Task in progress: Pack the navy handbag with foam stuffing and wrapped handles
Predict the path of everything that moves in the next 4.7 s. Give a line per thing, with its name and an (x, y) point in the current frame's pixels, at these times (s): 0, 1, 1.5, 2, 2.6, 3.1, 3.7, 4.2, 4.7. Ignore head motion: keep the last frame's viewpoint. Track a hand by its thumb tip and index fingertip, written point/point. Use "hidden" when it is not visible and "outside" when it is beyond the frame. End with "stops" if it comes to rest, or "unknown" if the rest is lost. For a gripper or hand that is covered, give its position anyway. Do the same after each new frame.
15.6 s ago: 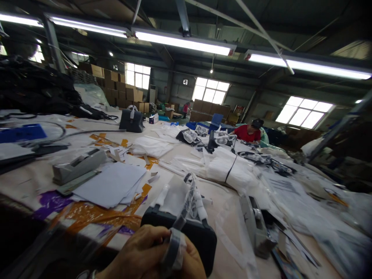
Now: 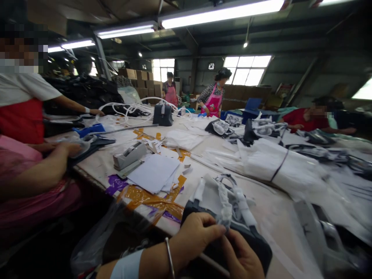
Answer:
navy handbag with wrapped handles: (226, 226) (229, 223) (216, 209) (214, 204) (215, 206) (216, 207) (216, 207) (216, 212) (217, 211)
left hand: (225, 229)/(220, 233) (221, 205)/(217, 209) (221, 209)/(218, 206) (221, 195)/(218, 200) (219, 204)/(218, 201) (220, 204)/(216, 205) (220, 207)/(216, 207) (216, 202)/(218, 202) (210, 203)/(215, 202)
right hand: (218, 239)/(215, 233) (224, 213)/(219, 211) (222, 201)/(223, 201) (220, 199)/(219, 195) (218, 207)/(220, 201) (225, 199)/(224, 198) (224, 199)/(220, 196) (222, 197)/(217, 192) (217, 197)/(212, 192)

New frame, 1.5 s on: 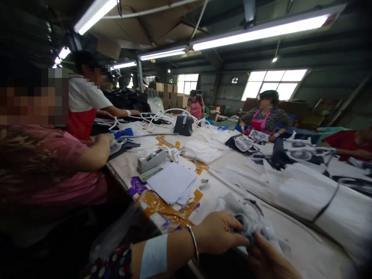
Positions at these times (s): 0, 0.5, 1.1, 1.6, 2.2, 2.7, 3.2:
navy handbag with wrapped handles: (244, 244) (240, 235) (242, 240) (244, 240) (244, 241) (244, 247) (245, 246)
left hand: (252, 247)/(247, 240) (252, 228)/(246, 233) (249, 239)/(246, 233) (250, 239)/(244, 238) (249, 243)/(243, 241) (245, 234)/(245, 235) (236, 233)/(241, 234)
right hand: (253, 236)/(253, 236) (249, 232)/(247, 226) (246, 242)/(249, 234) (256, 234)/(253, 232) (256, 234)/(249, 229) (253, 231)/(245, 222) (246, 229)/(238, 220)

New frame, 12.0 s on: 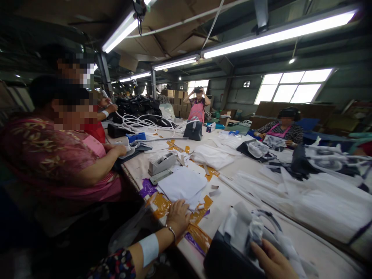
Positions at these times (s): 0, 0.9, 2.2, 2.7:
navy handbag with wrapped handles: hidden (254, 271) (252, 260) (248, 268)
left hand: (189, 214)/(190, 207) (195, 206)/(193, 198) (267, 228)/(263, 232) (258, 232)/(256, 236)

